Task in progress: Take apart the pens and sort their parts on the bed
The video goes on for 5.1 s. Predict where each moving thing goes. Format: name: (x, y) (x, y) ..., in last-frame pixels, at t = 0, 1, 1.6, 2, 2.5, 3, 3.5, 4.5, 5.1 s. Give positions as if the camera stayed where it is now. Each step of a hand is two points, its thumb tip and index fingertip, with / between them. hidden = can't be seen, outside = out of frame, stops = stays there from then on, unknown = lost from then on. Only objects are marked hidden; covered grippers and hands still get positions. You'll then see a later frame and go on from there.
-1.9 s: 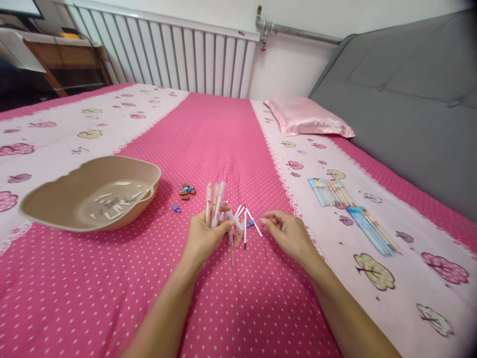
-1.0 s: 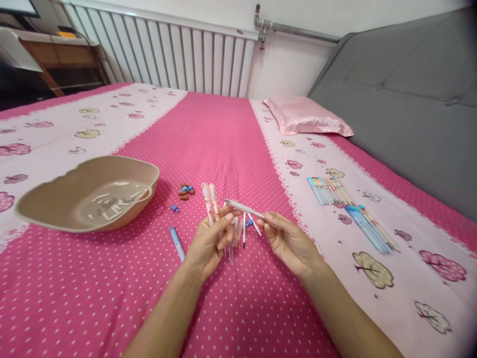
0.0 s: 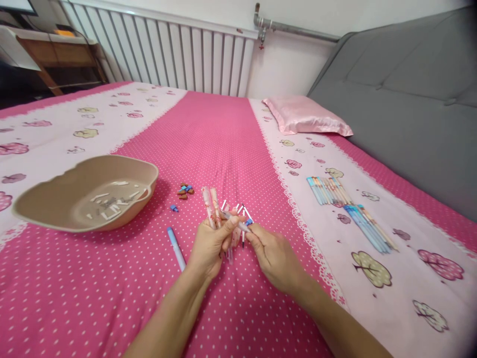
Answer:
pale pink pen: (237, 223) (233, 220) (234, 218) (242, 212) (241, 219) (250, 223) (247, 209) (258, 212) (268, 217)
peach-pink pen: (216, 207) (211, 204) (208, 205) (205, 202) (205, 203) (205, 203) (206, 203) (220, 207) (240, 215)
pink and white pen: (208, 207) (203, 205) (201, 206) (197, 202) (195, 204) (196, 204) (197, 204) (213, 207) (233, 213)
left hand: (241, 216)/(240, 219) (239, 216)/(238, 212) (232, 209)/(230, 222) (228, 212)/(231, 203) (232, 214)/(228, 205) (228, 209)/(216, 223) (229, 208)/(227, 214) (234, 210)/(236, 228) (252, 229)/(250, 226)
right hand: (248, 234)/(247, 246) (247, 231)/(246, 247) (257, 230)/(249, 216) (257, 224)/(254, 212) (250, 231)/(245, 222) (261, 225)/(261, 223) (274, 207)/(273, 209) (286, 201)/(284, 201) (289, 198)/(287, 202)

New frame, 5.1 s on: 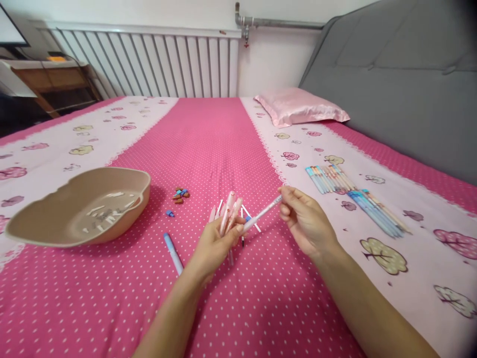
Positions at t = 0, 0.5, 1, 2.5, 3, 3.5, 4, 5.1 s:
pale pink pen: (262, 213) (264, 214) (306, 190) hidden hidden hidden hidden hidden
peach-pink pen: (234, 214) (237, 217) (226, 215) (228, 214) (261, 218) (263, 216) (260, 220) (256, 215)
pink and white pen: (226, 213) (228, 214) (218, 212) (221, 212) (237, 220) (242, 222) (242, 220) (239, 219)
left hand: (247, 227)/(246, 225) (256, 238)/(248, 230) (241, 223)/(239, 246) (241, 225)/(243, 223) (255, 235)/(255, 239) (256, 233)/(257, 242) (247, 230)/(255, 246) (250, 227)/(255, 239)
right hand: (281, 190)/(281, 195) (284, 188)/(283, 192) (318, 171)/(316, 181) (248, 222)/(243, 207) (258, 206)/(264, 214) (253, 210)/(260, 219) (258, 213)/(261, 213) (258, 214)/(262, 204)

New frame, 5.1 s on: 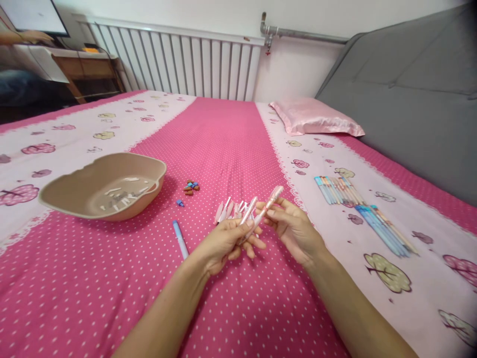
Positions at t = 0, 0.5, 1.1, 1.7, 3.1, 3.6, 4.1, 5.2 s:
peach-pink pen: (265, 211) (270, 208) (267, 209) (268, 207) (265, 226) (261, 224) (256, 228) (256, 228)
pink and white pen: (247, 213) (246, 213) (236, 210) (237, 209) (253, 218) (248, 216) (230, 209) (270, 211)
left hand: (258, 221)/(261, 234) (260, 226)/(259, 235) (263, 230)/(250, 231) (261, 225)/(253, 227) (261, 231)/(265, 241) (260, 227)/(257, 243) (248, 218)/(243, 217) (251, 215)/(256, 236)
right hand: (268, 210)/(271, 201) (263, 210)/(267, 207) (262, 211)/(267, 204) (264, 208)/(265, 198) (289, 195)/(292, 187) (275, 201)/(283, 207) (262, 206)/(263, 215) (272, 202)/(270, 207)

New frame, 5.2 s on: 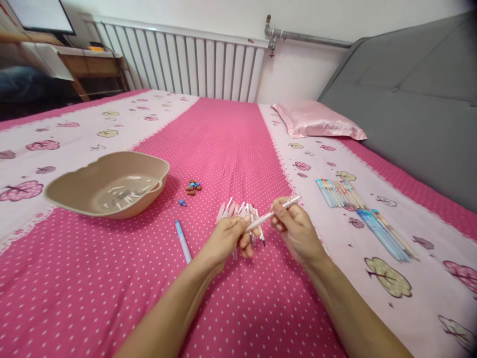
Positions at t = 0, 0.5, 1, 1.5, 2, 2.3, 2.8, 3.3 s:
pink and white pen: (272, 213) (270, 211) (271, 210) (275, 208) (274, 209) (273, 209) (255, 208) (262, 211)
left hand: (254, 216)/(258, 237) (256, 222)/(255, 220) (262, 228)/(253, 210) unknown
right hand: (275, 203)/(272, 208) (277, 200)/(276, 208) (282, 197)/(280, 206) (286, 197)/(283, 204) (285, 197)/(281, 205) (283, 198)/(278, 206) (302, 190)/(297, 199) (274, 206)/(270, 206)

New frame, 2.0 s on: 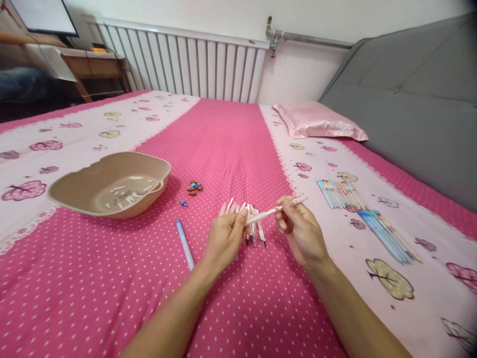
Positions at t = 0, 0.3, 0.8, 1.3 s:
pink and white pen: (275, 210) (274, 210) (256, 209) (263, 212)
left hand: (245, 211)/(249, 235) (264, 229)/(257, 213) (241, 206)/(246, 232) (249, 211)/(250, 234)
right hand: (287, 197)/(282, 206) (284, 198)/(280, 207) (303, 191)/(298, 199) (276, 207)/(271, 207)

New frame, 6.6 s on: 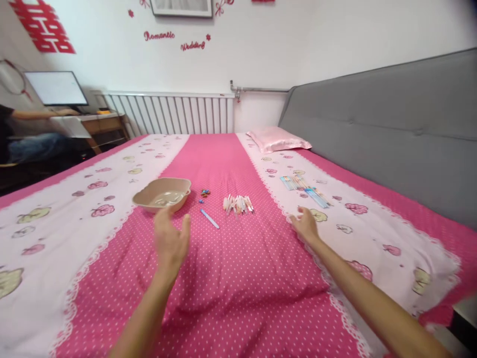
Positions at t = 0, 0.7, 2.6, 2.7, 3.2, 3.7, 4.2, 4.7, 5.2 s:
blue and lavender pen: (209, 219) (226, 202) (220, 213) (217, 215) (230, 233) (230, 234) (226, 231) (225, 231) (231, 226)
bunch of blue pens: (316, 197) (314, 191) (190, 233) (189, 234) (211, 231) (215, 229) stops
left hand: (189, 218)/(179, 209) (234, 221)/(225, 205) (204, 225)/(201, 230) (204, 224)/(203, 230) (228, 229)/(228, 228) (230, 230)/(229, 231) (226, 230)/(228, 221) (226, 229)/(227, 226) (228, 230)/(229, 223)
right hand: (292, 215)/(298, 208) (310, 195)/(331, 191) (215, 223)/(221, 223) (216, 223)/(218, 228) (233, 241)/(228, 248) (231, 243)/(231, 252) (235, 242)/(230, 248) (231, 242)/(228, 253) (235, 235)/(228, 241)

